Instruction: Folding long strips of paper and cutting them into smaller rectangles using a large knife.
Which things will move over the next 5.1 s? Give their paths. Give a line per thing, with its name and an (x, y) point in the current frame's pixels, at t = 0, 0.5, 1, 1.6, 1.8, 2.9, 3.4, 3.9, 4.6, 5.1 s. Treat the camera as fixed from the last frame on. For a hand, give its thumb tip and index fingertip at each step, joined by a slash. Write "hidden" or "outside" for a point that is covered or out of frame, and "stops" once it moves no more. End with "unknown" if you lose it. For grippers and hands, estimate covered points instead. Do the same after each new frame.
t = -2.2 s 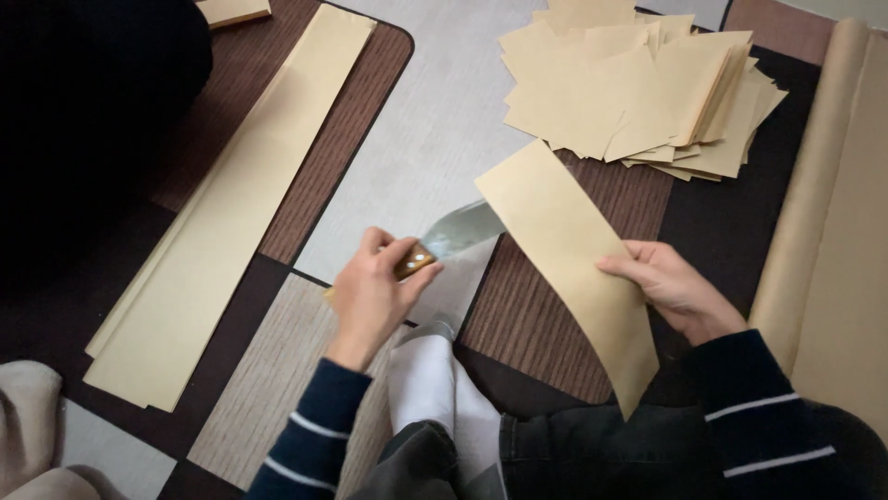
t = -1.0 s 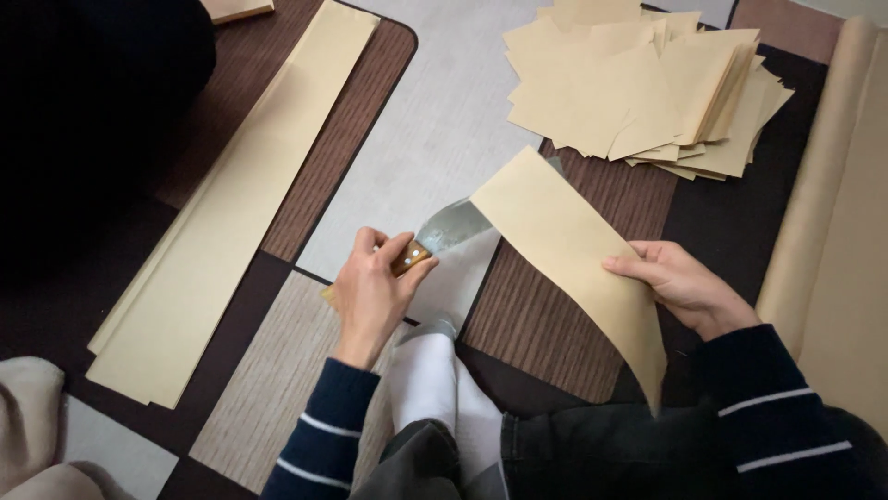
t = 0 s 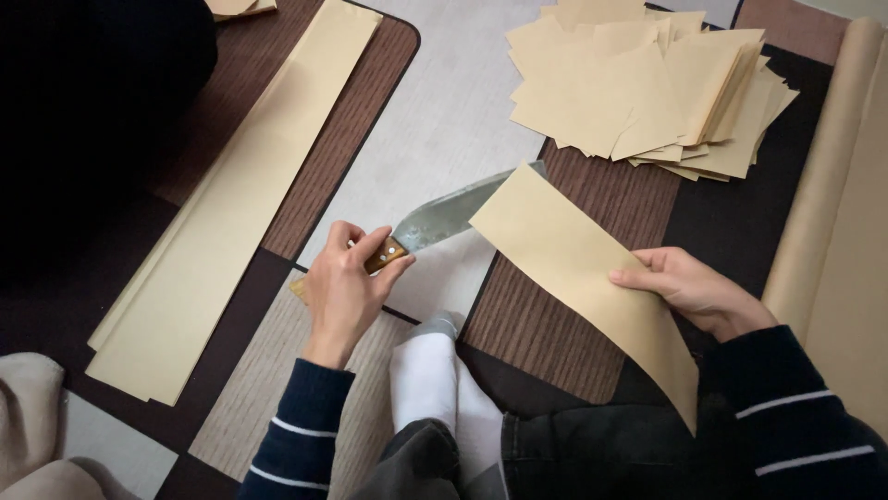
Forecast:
large knife with wooden handle: (419, 231) (369, 200) (327, 246) (312, 242) stops
tan paper strip: (592, 275) (600, 300) (569, 264) (541, 263) (557, 276) (473, 210) (397, 232) (452, 244) (457, 246) (453, 252)
left hand: (410, 260)/(387, 231) (364, 242)/(336, 230) (344, 275)/(307, 249) (470, 230)/(475, 245) (471, 234)/(477, 248) (407, 186)/(406, 186) (330, 222)/(333, 236) (451, 266)/(463, 232) (446, 262)/(441, 231) (414, 267)/(411, 234)
right hand: (616, 278)/(611, 287) (615, 297)/(616, 309) (597, 263)/(596, 258) (607, 275)/(597, 276) (616, 276)/(610, 274) (570, 261)/(589, 230) (507, 253)/(507, 255) (503, 254)/(502, 262) stops

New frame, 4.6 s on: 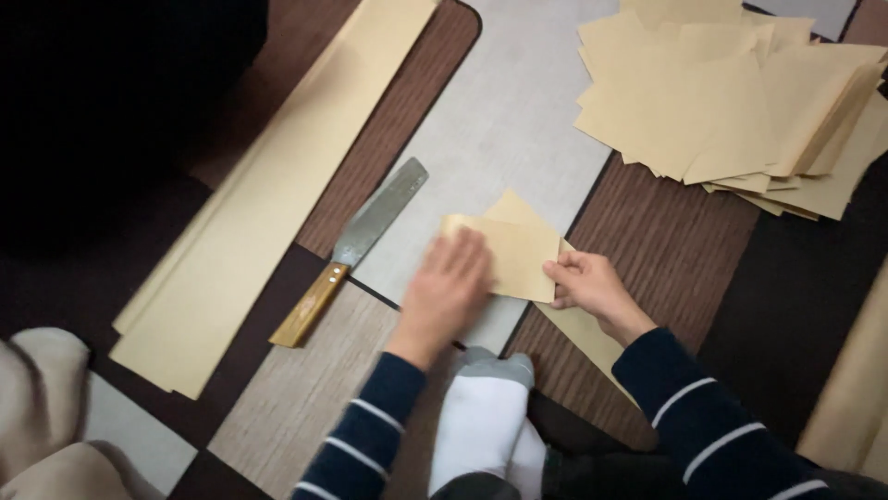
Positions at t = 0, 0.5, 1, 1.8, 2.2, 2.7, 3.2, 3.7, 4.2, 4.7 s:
tan paper strip: (502, 258) (497, 265) (497, 267) (499, 267) (504, 264) (508, 266) (504, 262) (507, 263) (502, 261) (536, 249)
left hand: (490, 280)/(489, 246) (455, 281)/(455, 244) (452, 278)/(450, 239) (454, 279)/(451, 242) (446, 258)/(454, 244) (449, 263)/(459, 235) (449, 240)/(445, 202) (455, 265)/(458, 212) (447, 296)/(457, 227) (467, 222)/(474, 231)
right hand: (545, 267)/(551, 272) (547, 269)/(549, 277) (546, 272)/(549, 279) (548, 274)/(551, 279) (557, 271)/(564, 275) (561, 274)/(569, 273) (562, 272)/(569, 275) (565, 271)/(571, 274) (563, 270)/(567, 273) (594, 273)/(593, 273)

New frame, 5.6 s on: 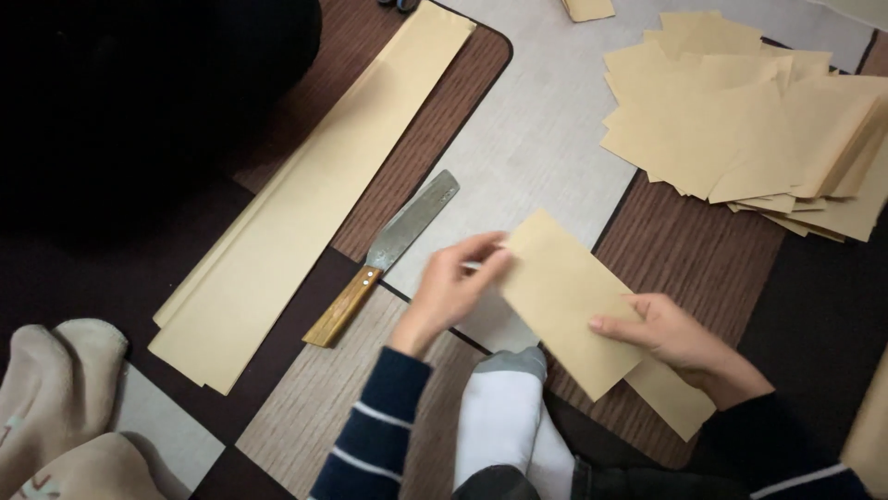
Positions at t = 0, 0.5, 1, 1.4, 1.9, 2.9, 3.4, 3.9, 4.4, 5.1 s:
large knife with wooden handle: (383, 254) (389, 254) (471, 259) (481, 264) (487, 264) (515, 257) (481, 272) (518, 261) (489, 276) (474, 252)
tan paper strip: (570, 303) (602, 269) (649, 260) (665, 250) (631, 261) (602, 278) (643, 278) (604, 285) (646, 300) (621, 324)
left hand: (506, 258)/(505, 236) (377, 293)/(360, 264) (450, 295)/(433, 276) (452, 298)/(436, 277) (464, 299)/(447, 274) (492, 289)/(476, 264) (450, 307)/(435, 278) (493, 294)/(479, 264) (459, 307)/(447, 277) (450, 288)/(434, 258)
right hand: (597, 328)/(597, 332) (627, 287)/(615, 299) (670, 281)/(644, 281) (688, 270)/(665, 271) (657, 283)/(644, 295) (629, 298)/(624, 311) (673, 299)/(663, 313) (634, 305)/(628, 316) (674, 318)/(674, 334) (653, 342)/(650, 350)

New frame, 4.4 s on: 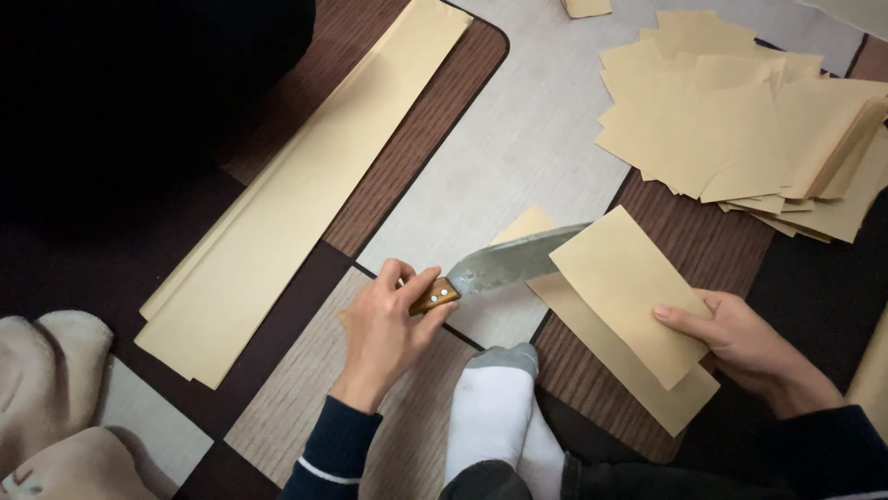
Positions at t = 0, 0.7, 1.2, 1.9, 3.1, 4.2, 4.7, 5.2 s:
large knife with wooden handle: (480, 272) (465, 248) (374, 260) stops
tan paper strip: (634, 294) (610, 319) (592, 300) (613, 259) (709, 143) stops
tan paper strip: (608, 340) (608, 340) (608, 340) (608, 340) (612, 293) (566, 256) (579, 258) (591, 259)
left hand: (450, 304)/(438, 274) (441, 284)/(425, 255) (399, 287)/(375, 254) (527, 249)/(520, 236) (520, 270)/(516, 259) (522, 262)/(534, 226) (586, 322)/(583, 285) (550, 284)/(558, 246)
right hand: (661, 312)/(661, 329) (641, 336)/(638, 345) (617, 325)/(611, 330) (644, 318)/(631, 321) (649, 317)/(656, 304) (616, 288)/(610, 291) (612, 273)/(604, 287) (604, 287)/(604, 291)

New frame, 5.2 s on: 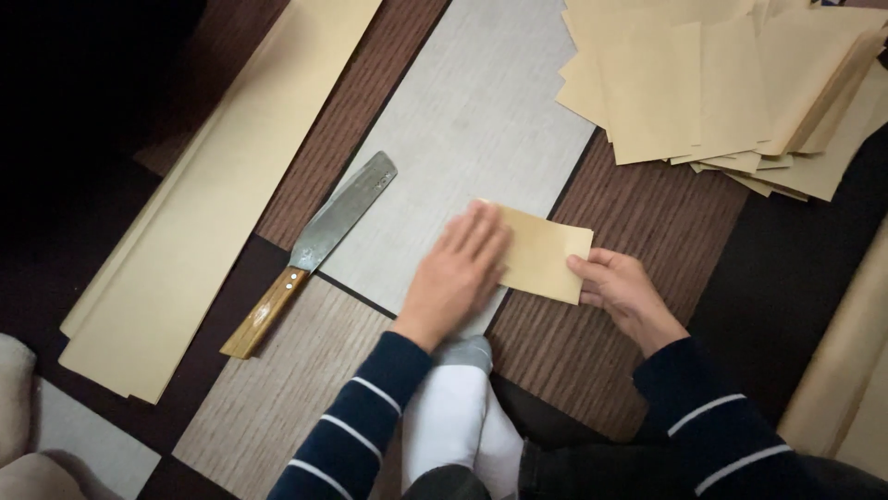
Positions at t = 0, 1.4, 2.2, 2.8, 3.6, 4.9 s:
tan paper strip: (527, 253) (526, 256) (522, 263) (518, 269) (514, 273) (517, 348)
left hand: (505, 266)/(511, 224) (482, 263)/(483, 221) (466, 246)/(480, 222) (466, 221)/(466, 185) (461, 274)/(471, 214) (476, 254)/(482, 265)
right hand: (567, 260)/(569, 262) (579, 249)/(574, 260) (581, 254)/(577, 262) (582, 261)/(577, 266) (580, 257)/(574, 263) (596, 297)/(563, 301)

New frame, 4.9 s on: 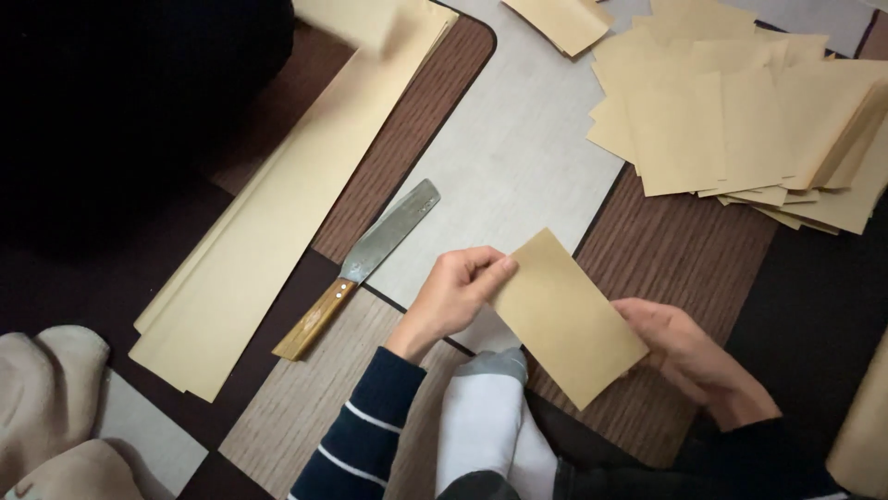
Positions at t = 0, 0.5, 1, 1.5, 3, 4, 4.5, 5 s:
large knife with wooden handle: (357, 267) (354, 263) (423, 273) (477, 281) (518, 265) (502, 278) (479, 285) (494, 279)
tan paper strip: (566, 317) (608, 287) (650, 270) (663, 256) (605, 289) (587, 295) (605, 298) (586, 311)
left hand: (511, 264)/(516, 276) (340, 305)/(323, 283) (405, 308)/(387, 291) (443, 319)/(432, 292) (495, 298)/(480, 275) (476, 311)/(464, 288) (449, 323)/(437, 293) (466, 314)/(454, 287)
right hand: (626, 315)/(592, 319) (641, 308)/(624, 314) (682, 293)/(659, 296) (693, 284)/(667, 282) (634, 310)/(623, 321) (625, 315)/(618, 330) (645, 314)/(635, 327) (627, 330)/(617, 330)

